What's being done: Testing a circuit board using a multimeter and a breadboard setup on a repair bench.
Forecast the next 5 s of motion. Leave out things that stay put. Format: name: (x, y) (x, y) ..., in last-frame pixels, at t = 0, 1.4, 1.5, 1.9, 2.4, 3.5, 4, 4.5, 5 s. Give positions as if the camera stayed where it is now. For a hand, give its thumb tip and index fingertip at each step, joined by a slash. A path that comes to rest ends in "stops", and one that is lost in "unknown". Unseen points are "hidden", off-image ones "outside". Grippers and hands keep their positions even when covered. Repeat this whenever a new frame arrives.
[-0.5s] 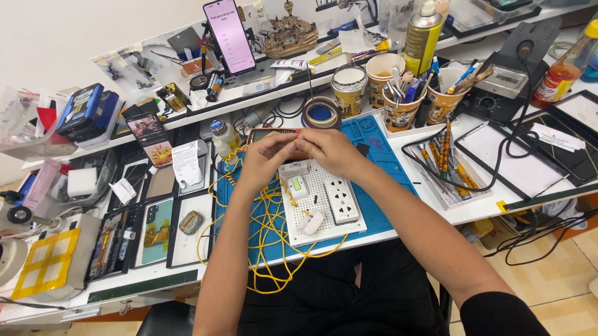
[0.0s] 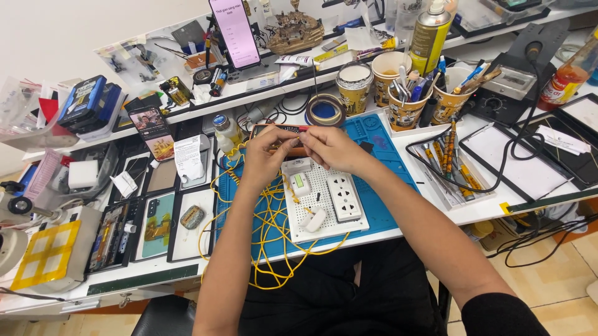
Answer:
left hand: (296, 139)/(298, 134) (289, 134)/(294, 130) (290, 138)/(295, 133) (300, 149)/(297, 161) (298, 139)/(302, 138) (295, 143)/(296, 135) (287, 140)/(292, 154) (289, 143)/(277, 147) (281, 138)/(270, 142)
right hand: (303, 135)/(308, 151) (303, 131)/(308, 153) (305, 129)/(309, 148) (300, 140)/(307, 147) (302, 129)/(312, 144) (306, 128)/(314, 149) (305, 132)/(316, 153) (302, 142)/(322, 160) (305, 135)/(309, 149)

